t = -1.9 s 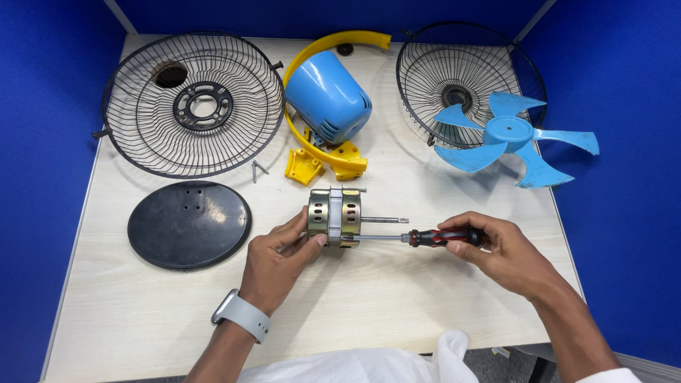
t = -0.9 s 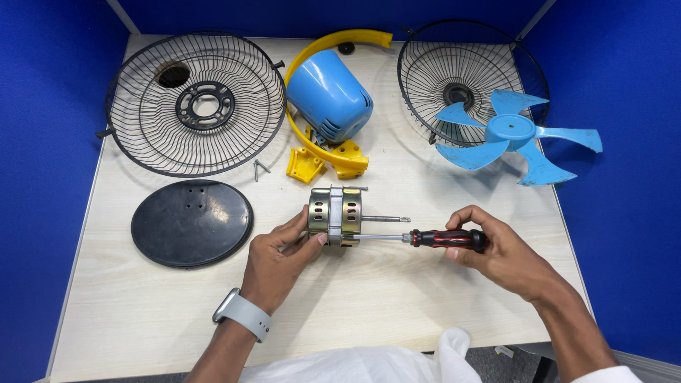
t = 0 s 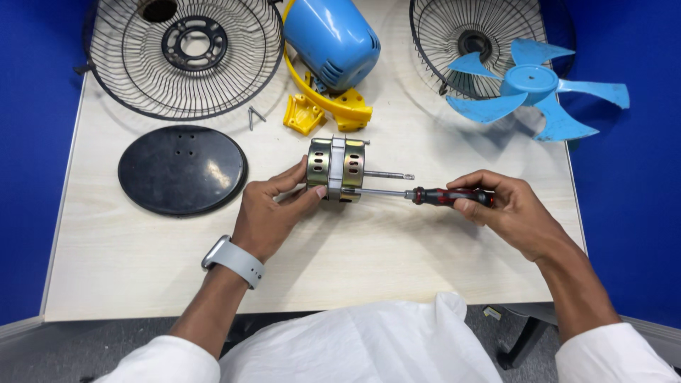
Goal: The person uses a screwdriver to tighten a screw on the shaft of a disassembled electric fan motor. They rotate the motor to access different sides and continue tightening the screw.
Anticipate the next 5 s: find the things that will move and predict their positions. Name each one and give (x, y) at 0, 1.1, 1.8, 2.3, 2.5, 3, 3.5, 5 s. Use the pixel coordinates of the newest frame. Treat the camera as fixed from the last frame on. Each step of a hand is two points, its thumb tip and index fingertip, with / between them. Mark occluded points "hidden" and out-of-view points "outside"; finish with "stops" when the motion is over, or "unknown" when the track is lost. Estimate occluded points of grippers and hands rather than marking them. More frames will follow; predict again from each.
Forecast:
left hand: (322, 193)/(312, 158) (324, 190)/(316, 159) (325, 191)/(316, 159) (325, 191)/(315, 159) (324, 190)/(315, 158) (323, 191)/(313, 159) (323, 193)/(314, 160) (323, 200)/(319, 138)
right hand: (456, 207)/(451, 194) (451, 204)/(454, 181) (448, 208)/(451, 187) (451, 204)/(443, 185) (447, 206)/(450, 187) (454, 185)/(445, 188) (445, 205)/(447, 191) (440, 208)/(436, 197)

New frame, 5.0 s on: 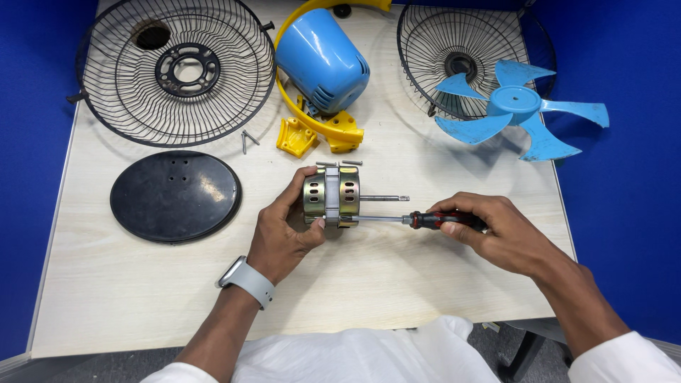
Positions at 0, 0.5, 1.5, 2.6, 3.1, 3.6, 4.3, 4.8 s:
red and black screwdriver: (419, 220) (420, 215) (418, 220) (416, 224) (434, 244) (403, 234) (380, 241) (380, 241)
left hand: (322, 226)/(317, 166) (323, 227)/(317, 165) (322, 226)/(316, 164) (319, 228)/(316, 166) (322, 227)/(313, 163) (342, 232)/(304, 169) (314, 177)/(315, 191) (316, 209)/(316, 177)
right hand: (438, 231)/(433, 220) (442, 231)/(439, 211) (436, 237)/(427, 214) (435, 237)/(421, 221) (450, 257)/(444, 237) (419, 244)/(413, 221) (372, 183)/(376, 200) (362, 209)/(360, 174)

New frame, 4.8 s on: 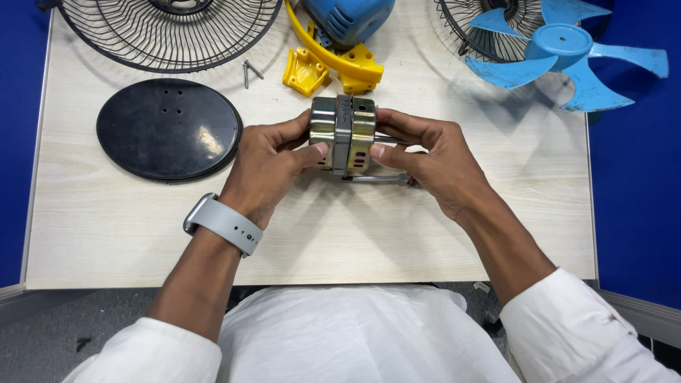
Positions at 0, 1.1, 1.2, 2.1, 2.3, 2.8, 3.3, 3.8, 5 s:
left hand: (322, 153)/(323, 119) (328, 131)/(332, 134) (331, 130)/(336, 137) (362, 150)/(301, 99) (358, 157)/(305, 111) (331, 174)/(300, 116) (294, 158)/(293, 135) (305, 123)/(305, 114) (309, 120)/(316, 140)
right hand: (374, 156)/(373, 118) (368, 148)/(368, 122) (369, 147)/(366, 125) (378, 124)/(369, 119) (382, 119)/(374, 119) (400, 138)/(399, 124) (398, 145)/(396, 133) (393, 117)/(390, 107) (371, 113)/(370, 149)

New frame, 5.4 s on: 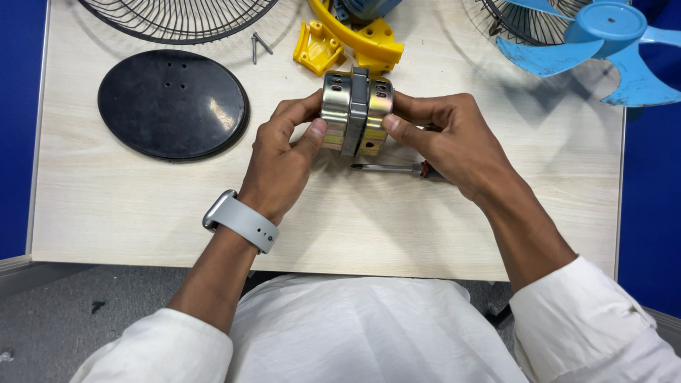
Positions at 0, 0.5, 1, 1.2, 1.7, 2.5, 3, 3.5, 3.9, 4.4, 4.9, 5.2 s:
metal fan motor: (356, 113) (355, 119) (354, 121) (354, 123) (355, 122) (358, 118) (361, 119) (364, 119) (363, 121) (365, 126) (375, 135) (389, 138)
silver bolt: hidden (390, 92) (390, 92) (391, 95) (391, 88) (384, 142) (383, 141) (377, 143) (373, 146) hidden hidden hidden
left hand: (323, 125)/(333, 99) (337, 152)/(330, 106) (370, 166)/(307, 92) (339, 141)/(309, 101) (305, 124)/(317, 112) (351, 158)/(324, 109) (348, 154)/(325, 114) (344, 150)/(330, 117) (348, 153)/(327, 123) (317, 130)/(323, 120) (327, 132)/(340, 118) (338, 133)/(355, 119)
right hand: (384, 124)/(381, 101) (378, 152)/(385, 109) (405, 99)/(399, 91) (401, 97)/(406, 79) (402, 92)/(405, 85) (395, 150)/(396, 135) (392, 149)/(395, 137) (385, 151)/(387, 127) (376, 151)/(390, 134) (395, 145)/(398, 138) (412, 123)/(415, 105) (391, 131)/(416, 116)

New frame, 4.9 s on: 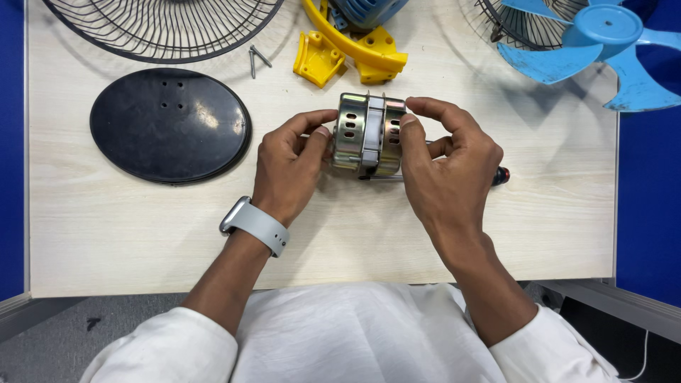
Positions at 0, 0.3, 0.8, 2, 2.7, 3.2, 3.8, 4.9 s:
metal fan motor: (370, 134) (385, 136) (404, 136) (403, 128) (398, 127) (388, 116) (384, 112) (382, 113)
left hand: (323, 133)/(335, 118) (334, 133)/(349, 120) (362, 137)/(371, 119) (336, 115)/(335, 115) (367, 132)/(367, 125) (354, 133)/(354, 124) (360, 142)/(361, 129) (364, 144)/(361, 135)
right hand: (408, 121)/(410, 103) (388, 129)/(411, 113) (386, 141)/(444, 103) (395, 151)/(444, 115) (403, 146)/(427, 125) (394, 143)/(417, 118) (389, 139)/(410, 112) (407, 148)/(411, 144)

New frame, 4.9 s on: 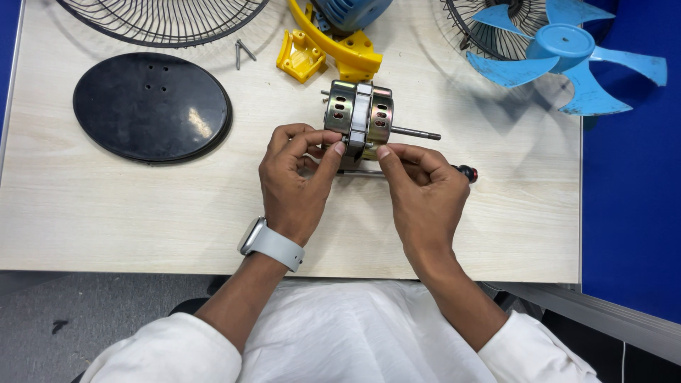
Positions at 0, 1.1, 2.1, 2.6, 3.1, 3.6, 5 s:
red and black screwdriver: (413, 173) (413, 173) (411, 176) (445, 175) (448, 163) stops
left hand: (341, 147)/(338, 139) (342, 149)/(336, 141) (335, 155)/(319, 109) (342, 154)/(328, 109) (344, 153)/(332, 114) (346, 152)/(332, 114) (346, 161)/(337, 101)
right hand: (383, 153)/(387, 150) (371, 155)/(371, 147) (442, 198)/(425, 163) (473, 199)/(459, 168) (471, 184)/(462, 153) (474, 184)/(467, 152) (518, 162)/(495, 161)

